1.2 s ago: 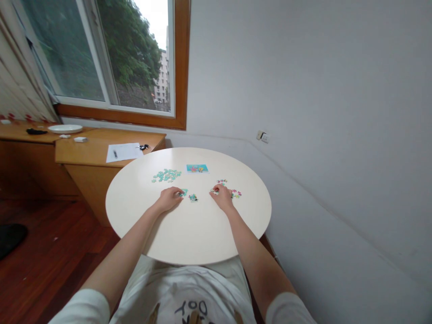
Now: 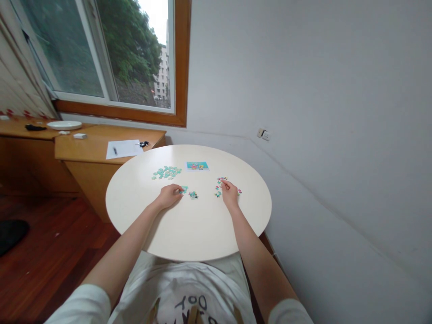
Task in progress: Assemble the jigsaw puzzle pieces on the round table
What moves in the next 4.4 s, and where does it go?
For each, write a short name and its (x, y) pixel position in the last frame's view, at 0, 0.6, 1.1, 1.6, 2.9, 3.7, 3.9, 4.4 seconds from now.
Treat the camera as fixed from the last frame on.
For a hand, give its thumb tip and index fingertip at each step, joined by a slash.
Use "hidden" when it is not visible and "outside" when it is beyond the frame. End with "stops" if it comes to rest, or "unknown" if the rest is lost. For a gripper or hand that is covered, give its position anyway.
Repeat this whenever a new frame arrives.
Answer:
left hand: (181, 195)/(183, 191) (180, 194)/(183, 191) (181, 195)/(183, 192) (178, 194)/(183, 192) (171, 190)/(176, 181) (175, 192)/(180, 187) stops

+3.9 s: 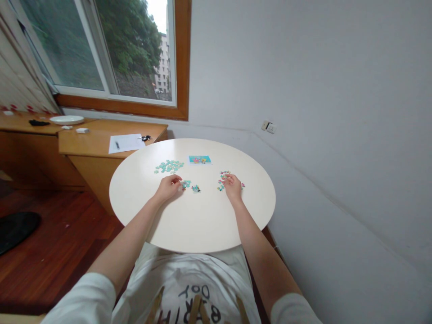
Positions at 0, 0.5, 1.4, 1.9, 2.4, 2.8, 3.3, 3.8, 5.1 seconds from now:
right hand: (224, 179)/(225, 176) (222, 181)/(220, 179) (213, 186)/(212, 186) (211, 188)/(213, 188) (220, 182)/(220, 183) (218, 186)/(218, 183) (217, 188)/(217, 186) (216, 188)/(217, 185) (231, 187)/(232, 185)

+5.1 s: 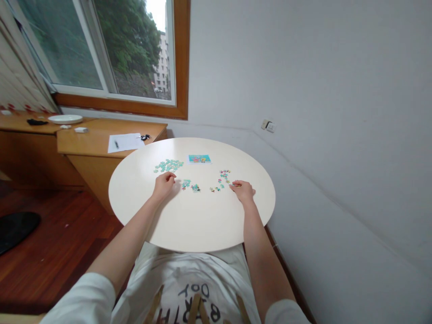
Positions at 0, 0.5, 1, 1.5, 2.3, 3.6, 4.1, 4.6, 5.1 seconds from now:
yellow puzzle piece: hidden hidden hidden (241, 187) (239, 186) (227, 181) (225, 181) stops
left hand: (171, 179)/(176, 178) (172, 179)/(176, 178) (172, 179)/(176, 178) (172, 179)/(176, 179) (171, 179)/(176, 178) (212, 190)/(210, 189) (208, 193)/(215, 192) (210, 197)/(215, 197) (210, 197)/(216, 196)
right hand: (231, 186)/(232, 185) (229, 186)/(234, 185) (242, 186)/(238, 185) (240, 188)/(238, 185) (240, 187)/(240, 185) (229, 183)/(227, 180) (226, 182)/(224, 181) (225, 183)/(223, 182) (222, 184)/(222, 184)

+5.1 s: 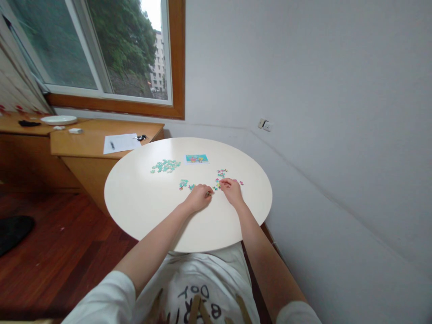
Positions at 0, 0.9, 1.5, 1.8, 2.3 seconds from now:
yellow puzzle piece: (220, 182) (213, 189) stops
right hand: (219, 184)/(219, 183) (214, 190)/(212, 190) stops

